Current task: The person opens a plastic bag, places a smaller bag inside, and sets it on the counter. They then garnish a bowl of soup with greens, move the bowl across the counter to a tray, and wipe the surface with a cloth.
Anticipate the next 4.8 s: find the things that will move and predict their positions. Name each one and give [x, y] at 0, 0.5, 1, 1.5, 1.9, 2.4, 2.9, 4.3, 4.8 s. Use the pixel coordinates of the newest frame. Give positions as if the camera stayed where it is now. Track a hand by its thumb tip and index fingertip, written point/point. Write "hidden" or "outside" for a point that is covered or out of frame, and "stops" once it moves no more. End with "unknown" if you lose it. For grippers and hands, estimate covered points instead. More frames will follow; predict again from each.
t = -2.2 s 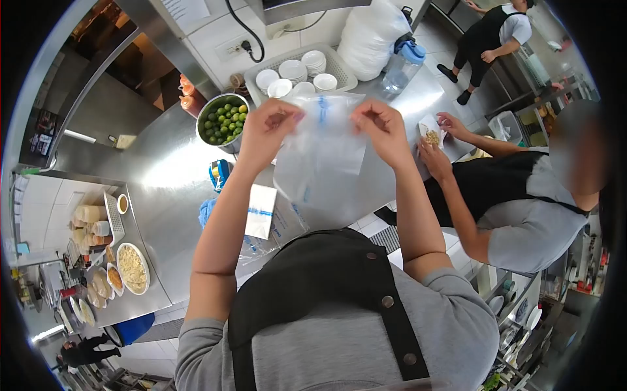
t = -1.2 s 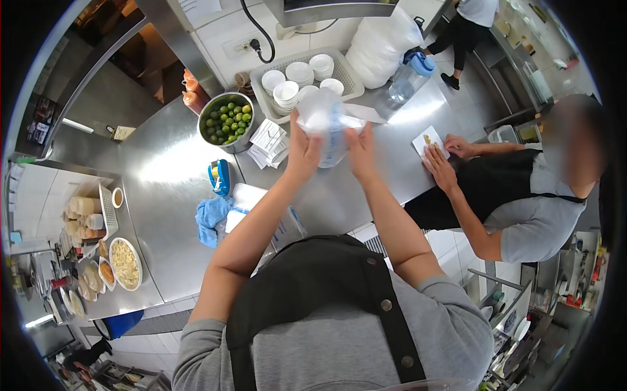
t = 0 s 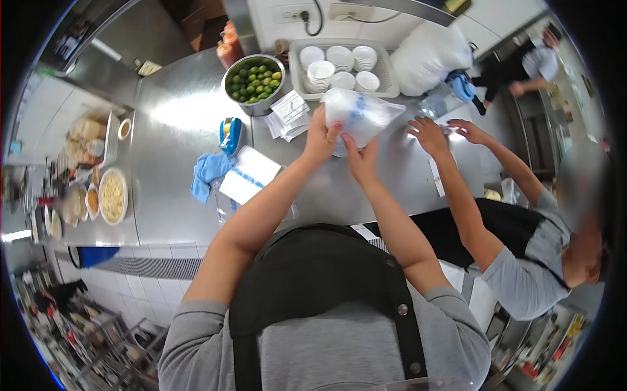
clear plastic bag with blue stripe: hidden hidden hidden hidden hidden hidden [260, 187] [271, 196] [286, 203]
blue cloth: [210, 174] [210, 174] [210, 174] [217, 165] [247, 178] [203, 167] [196, 167] stops
folded stack of white bags with blue stripe: [250, 177] [250, 177] [250, 177] [250, 177] [250, 177] [243, 179] [241, 177] [268, 191] [268, 191]
left hand: [341, 121]/[340, 109] [227, 138]/[265, 110] [204, 151]/[232, 134] [212, 173]/[202, 163] [243, 183]/[242, 168] [198, 166]/[197, 154] [265, 198]/[261, 185] [278, 176]/[276, 168] [285, 184]/[284, 179]
right hand: [342, 136]/[359, 118] [316, 205]/[319, 175] [273, 189]/[271, 172] [312, 191]/[315, 189] [255, 189]/[251, 170] [262, 180]/[261, 166] [278, 193]/[282, 189] [282, 181]/[281, 163] [296, 174]/[301, 177]

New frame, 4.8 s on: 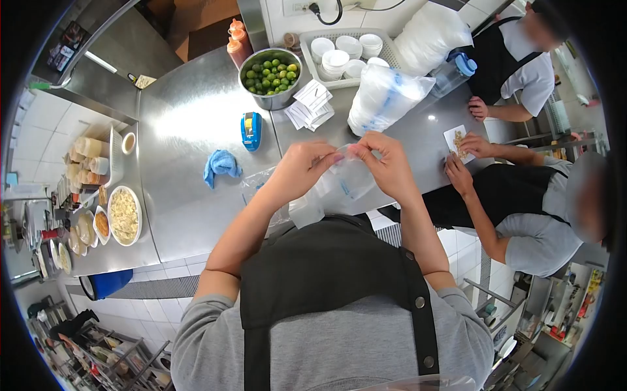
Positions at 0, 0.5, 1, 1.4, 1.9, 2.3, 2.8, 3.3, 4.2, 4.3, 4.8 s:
clear plastic bag with blue stripe: [343, 181] [357, 185] [393, 177] [400, 106] [389, 105] [389, 93] stops
clear plastic bag with blue stripe: hidden hidden hidden [339, 137] [341, 159] [337, 143] [336, 144] [342, 142] [343, 164] [344, 166] [349, 162]
left hand: [339, 162]/[336, 158] [350, 160]/[350, 167] [366, 144]/[365, 150] [380, 71]/[381, 67] [356, 82]/[361, 85] [369, 88]/[365, 69] [368, 108]/[363, 84] [365, 92]/[365, 79] [340, 148]/[348, 137] [342, 145]/[350, 135] [353, 152]/[350, 148]
right hand: [352, 150]/[355, 153] [386, 149]/[393, 159] [436, 140]/[430, 142] [428, 85]/[429, 88] [409, 102]/[408, 94] [406, 107]/[413, 87] [385, 114]/[407, 89] [388, 106]/[411, 88] [349, 145]/[358, 140] [349, 147]/[357, 140] [370, 128]/[371, 130]

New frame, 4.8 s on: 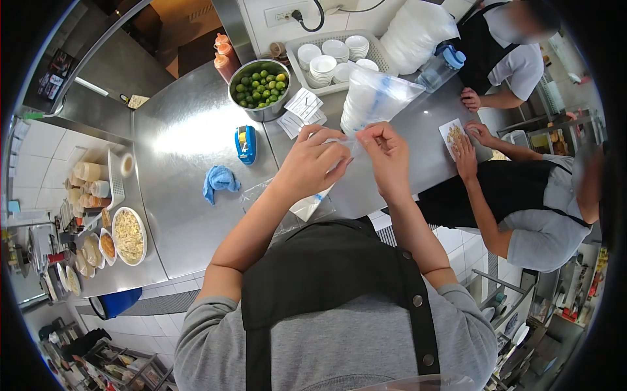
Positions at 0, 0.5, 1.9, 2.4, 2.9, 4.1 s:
clear plastic bag with blue stripe: [343, 171] [355, 174] [379, 104] [380, 94] [380, 98] [376, 102]
folded stack of white bags with blue stripe: [309, 198] [309, 198] [309, 198] [309, 198] [309, 198] [298, 184]
left hand: [345, 161]/[342, 157] [357, 152]/[354, 147] [336, 81]/[341, 83] [362, 108]/[356, 84] [364, 97]/[358, 80] [244, 181]/[235, 170]
right hand: [361, 135]/[362, 137] [361, 153]/[369, 141] [399, 106]/[399, 92] [372, 118]/[387, 95] [374, 111]/[393, 90] [317, 184]/[312, 172]

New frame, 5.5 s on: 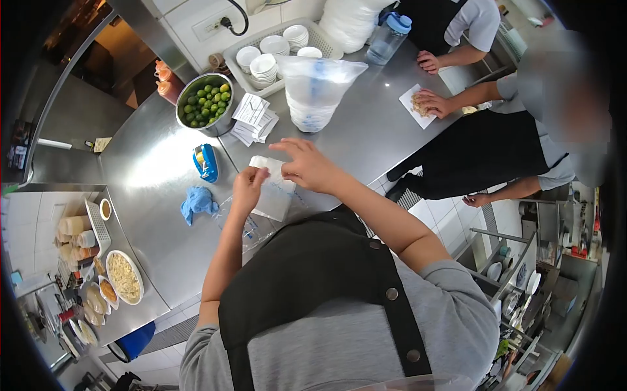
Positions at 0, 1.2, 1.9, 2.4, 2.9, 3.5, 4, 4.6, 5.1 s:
clear plastic bag with blue stripe: [274, 184] [310, 193] [319, 119] [323, 64] [320, 61] [316, 77] [314, 87] stops
clear plastic bag with blue stripe: hidden hidden hidden [330, 181] [330, 181] [330, 181] [330, 181] [318, 184] [311, 178]
left hand: [268, 170]/[265, 175] [300, 177]/[294, 172] [297, 52]/[296, 54] [288, 80]/[294, 87] [302, 85]/[291, 68] [301, 79]/[296, 65] [290, 127]/[280, 115] [304, 163]/[301, 163] [297, 166]/[285, 171]
right hand: [287, 179]/[290, 177] [334, 167]/[342, 166] [350, 64]/[348, 68] [337, 87]/[331, 82] [312, 97]/[326, 78] [313, 93]/[324, 76] [324, 143]/[339, 112] [330, 158]/[334, 156] [325, 163]/[320, 145]

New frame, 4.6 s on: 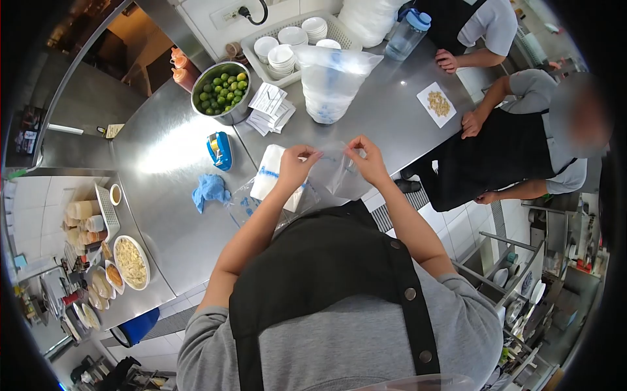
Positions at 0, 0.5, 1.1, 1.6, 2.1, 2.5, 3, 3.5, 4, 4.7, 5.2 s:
clear plastic bag with blue stripe: [334, 176] [328, 169] [332, 187] [348, 179] [359, 155] [330, 105] [340, 73] [340, 72] [339, 59] [342, 71] [336, 76]
left hand: [320, 155]/[317, 155] [313, 157]/[300, 162] [327, 174]/[318, 144] [321, 152]/[315, 146] [321, 112]/[323, 113] [307, 50]/[310, 48] [296, 72]/[299, 67] [317, 81]/[306, 61] [323, 74]/[312, 52] [322, 64]/[309, 50] [325, 77]/[320, 63]
right hand: [346, 151]/[351, 149] [341, 156]/[338, 137] [332, 149]/[334, 148] [367, 146]/[382, 147] [382, 97]/[382, 100] [362, 55]/[365, 56] [354, 74]/[355, 66] [336, 90]/[344, 71] [343, 79]/[355, 56] [344, 74]/[368, 50] [341, 87]/[353, 72]

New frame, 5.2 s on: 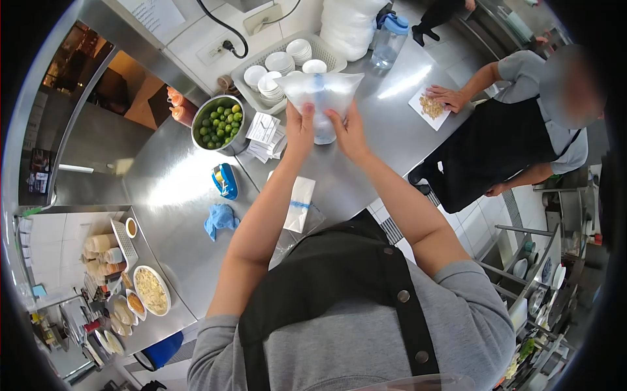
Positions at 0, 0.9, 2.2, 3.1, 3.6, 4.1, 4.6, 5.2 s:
clear plastic bag with blue stripe: hidden hidden [282, 198] [283, 197] [287, 212] [295, 190] [317, 206] [319, 186]
blue cloth: [220, 221] [223, 219] [243, 164] stops
folded stack of white bags with blue stripe: [297, 203] [275, 208] [277, 207] [281, 216] stops
left hand: [309, 103]/[303, 89] [227, 219]/[219, 210] [294, 210]/[273, 189] [266, 185]/[269, 178] [279, 185]/[272, 190] [274, 164]/[283, 162] [289, 170]/[290, 189] [281, 151]/[284, 161]
right hand: [325, 110]/[336, 93] [287, 214]/[276, 188] [301, 205]/[301, 202] [308, 184]/[313, 177] [298, 192]/[289, 175] [299, 178]/[306, 179] [331, 203]/[337, 192] [339, 149]/[343, 156]

